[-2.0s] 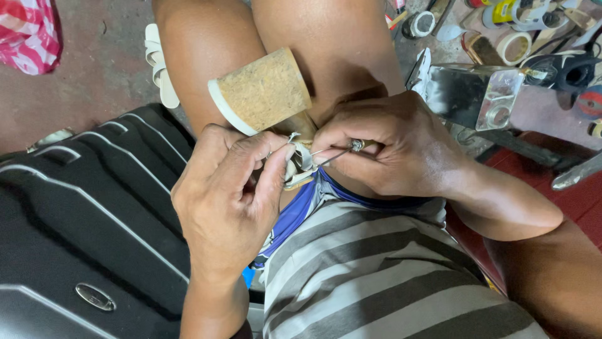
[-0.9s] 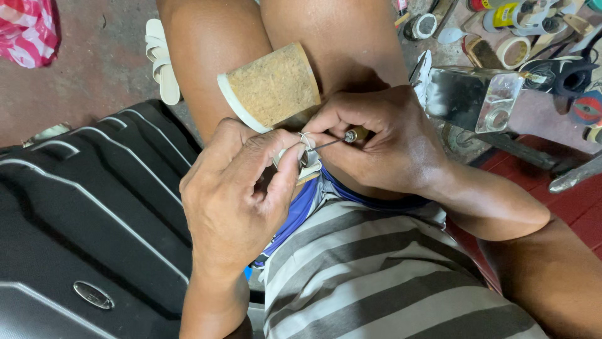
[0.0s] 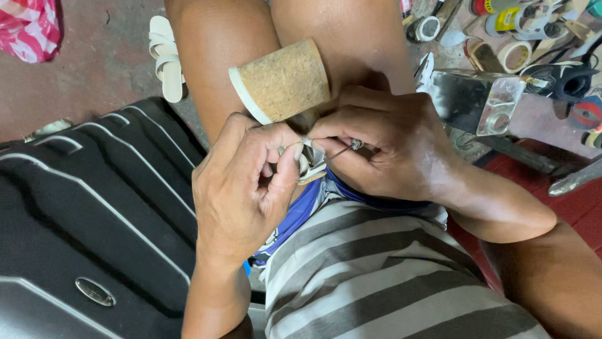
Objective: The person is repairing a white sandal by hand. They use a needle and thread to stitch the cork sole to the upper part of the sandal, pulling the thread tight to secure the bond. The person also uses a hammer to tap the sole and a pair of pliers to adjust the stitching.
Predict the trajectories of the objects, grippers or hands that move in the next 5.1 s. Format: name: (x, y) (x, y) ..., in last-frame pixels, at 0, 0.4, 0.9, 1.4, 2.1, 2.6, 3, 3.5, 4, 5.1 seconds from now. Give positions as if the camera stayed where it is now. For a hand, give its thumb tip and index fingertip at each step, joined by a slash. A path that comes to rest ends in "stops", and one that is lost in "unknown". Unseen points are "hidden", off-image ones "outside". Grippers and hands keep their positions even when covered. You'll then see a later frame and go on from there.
white sandal with cork block heel: (290, 109) (288, 110) (283, 115) (283, 115) (283, 115) (283, 115) (283, 115) (278, 114) (274, 121) (280, 123)
stitching awl with brass-coloured handle: (357, 145) (350, 147) (428, 95) (428, 87) (428, 76) (432, 86) (435, 117) (373, 111) (367, 79) (326, 129)
white thread: (307, 142) (309, 139) (336, 128) (325, 129) (332, 122) (313, 129) (321, 131) (304, 137) (298, 135) (387, 102)
left hand: (297, 145)/(288, 141) (295, 146)/(287, 141) (275, 153)/(261, 131) (262, 150)/(254, 143) (264, 160)/(242, 146) (190, 169)/(207, 181) (275, 150)/(257, 140) (279, 145)/(232, 163) (254, 142)/(227, 166) (279, 155)/(246, 121)
right hand: (315, 140)/(314, 131) (315, 147)/(307, 130) (413, 124)/(406, 117) (403, 113)/(394, 111) (423, 94)/(419, 89) (394, 94)/(404, 85) (369, 122)/(384, 110) (359, 128)/(360, 131) (345, 87)/(353, 105) (331, 154)/(317, 130)

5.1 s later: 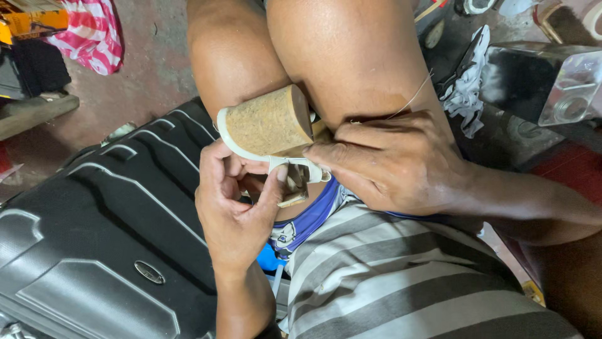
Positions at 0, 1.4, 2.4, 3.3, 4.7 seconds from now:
white sandal with cork block heel: (275, 143) (285, 121) (279, 127) (287, 129) (283, 136)
stitching awl with brass-coloured handle: (325, 144) (321, 135) (317, 123) (324, 121) (355, 114)
white thread: (390, 113) (318, 146) stops
left hand: (283, 167)/(248, 137) (295, 154)/(269, 130) (284, 152)/(253, 132) (295, 151)/(254, 131) (291, 165)/(252, 137)
right hand: (332, 168)/(313, 147) (341, 135)/(309, 133) (341, 132)/(308, 123) (346, 131)/(323, 115) (360, 130)/(383, 108)

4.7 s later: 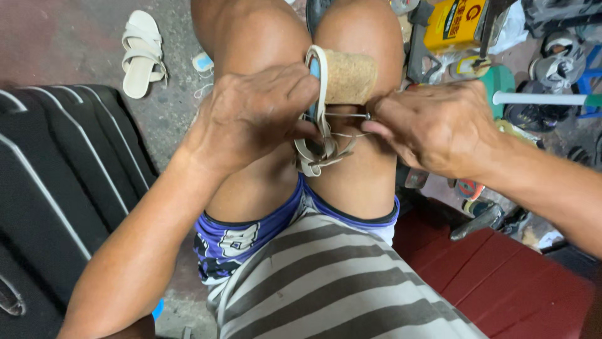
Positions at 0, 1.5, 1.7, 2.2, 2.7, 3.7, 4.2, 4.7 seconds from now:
stitching awl with brass-coloured handle: (369, 116) (380, 116) (382, 114) (382, 116) (379, 116) (377, 118) (379, 118) (382, 120)
white thread: (346, 135) (318, 126) (302, 131) (315, 124) (315, 130) (283, 123) (305, 134) (314, 131)
left hand: (315, 138)/(314, 92) (298, 129)/(288, 117) (279, 140)/(274, 138) (297, 116)/(296, 115) (303, 126)/(307, 119) (227, 111)/(220, 79) (268, 123)/(274, 126) (297, 121)/(304, 121)
right hand: (373, 128)/(390, 118) (370, 128)/(378, 113) (368, 124)/(381, 108) (368, 131)/(378, 116) (365, 130)/(377, 114) (367, 126)/(378, 107) (367, 130)/(376, 113) (369, 133)/(377, 114)

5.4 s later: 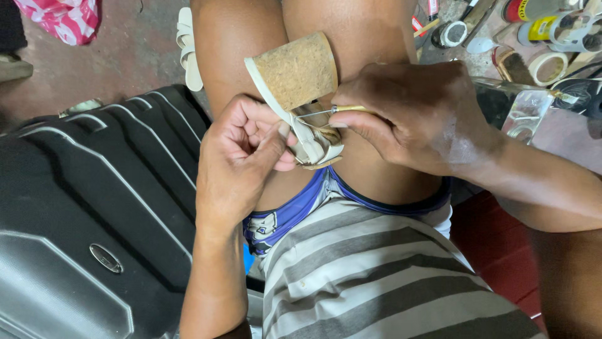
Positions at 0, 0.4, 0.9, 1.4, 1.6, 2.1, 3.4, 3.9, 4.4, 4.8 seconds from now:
stitching awl with brass-coloured handle: (343, 108) (340, 106) (329, 108) (357, 88) (360, 85) (374, 92) (395, 115) (381, 118) (384, 114) (359, 120)
white thread: (293, 120) (282, 115) (281, 113) (309, 124) (305, 117) (310, 109) (323, 116) (324, 121) (331, 126) (314, 112)
left hand: (286, 126)/(283, 122) (282, 125)/(274, 106) (283, 124)/(273, 102) (280, 120)/(272, 104) (268, 121)/(256, 112) (239, 126)/(226, 120) (284, 127)/(273, 121) (283, 120)/(276, 103) (328, 137)/(324, 119) (298, 133)/(290, 125)
right hand: (332, 124)/(342, 101) (337, 119)/(353, 104) (310, 123)/(338, 106) (313, 123)/(367, 83) (315, 119)/(370, 81) (334, 123)/(392, 89) (369, 129)/(372, 117) (359, 123)/(370, 113) (343, 130)/(350, 125) (315, 132)/(312, 123)

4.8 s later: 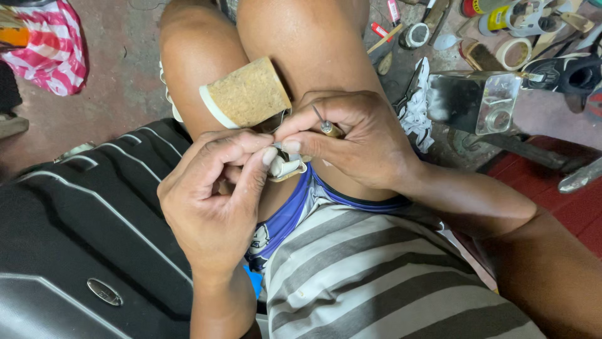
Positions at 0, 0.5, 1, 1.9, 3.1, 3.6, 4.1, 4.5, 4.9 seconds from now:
white sandal with cork block heel: (259, 115) (259, 115) (259, 115) (259, 115) (259, 115) (259, 115) (259, 115) (259, 115) (256, 136)
stitching awl with brass-coloured handle: (328, 128) (323, 133) (325, 126) (324, 118) (340, 127) (427, 115) (340, 126) (317, 130) (318, 166)
white thread: (282, 127) (279, 130) (281, 128) (279, 128) (283, 133) (316, 136) (292, 130) (279, 128) (273, 144)
left hand: (269, 150)/(259, 144) (283, 155)/(268, 141) (253, 136)/(239, 134) (260, 138)/(245, 132) (260, 142)/(250, 136) (253, 146)/(239, 133) (244, 138)/(235, 131) (224, 140)/(221, 142) (192, 152)/(204, 150)
right hand: (288, 146)/(284, 138) (289, 151)/(289, 141) (306, 127)/(309, 117) (293, 127)/(298, 117) (300, 130)/(304, 124) (408, 140)/(404, 124) (341, 130)/(336, 117) (322, 137)/(319, 124) (295, 165)/(303, 162)

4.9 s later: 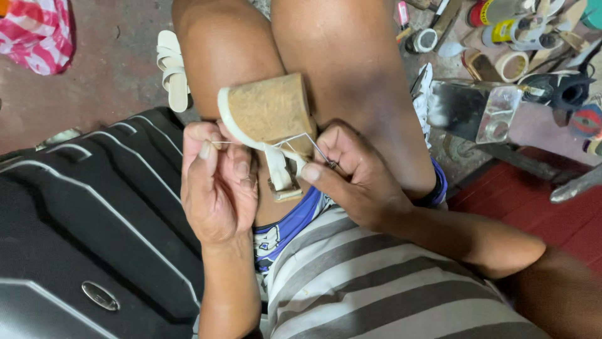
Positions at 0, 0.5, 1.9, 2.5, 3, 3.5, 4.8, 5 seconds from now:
white sandal with cork block heel: (274, 133) (265, 127) (288, 121) (281, 121) (277, 122) (281, 123) stops
stitching awl with brass-coloured handle: (333, 165) (328, 168) (435, 102) (386, 92) (363, 95) (357, 81) (321, 140) (322, 140)
white thread: (287, 140) (278, 149) (335, 133) (305, 135) (296, 133) (298, 126) (349, 95) (349, 95)
left hand: (201, 146)/(214, 145) (209, 142)/(216, 144) (210, 163)/(229, 170) (270, 147)/(264, 142) (279, 149)/(248, 166) (270, 147)/(244, 160) (285, 150)/(243, 121) (286, 150)/(250, 121)
right hand: (309, 164)/(317, 160) (302, 174)/(306, 156) (423, 116)/(415, 126) (381, 106)/(373, 119) (349, 109)/(350, 117) (342, 86)/(343, 98) (333, 148)/(318, 129) (336, 146)/(317, 128)

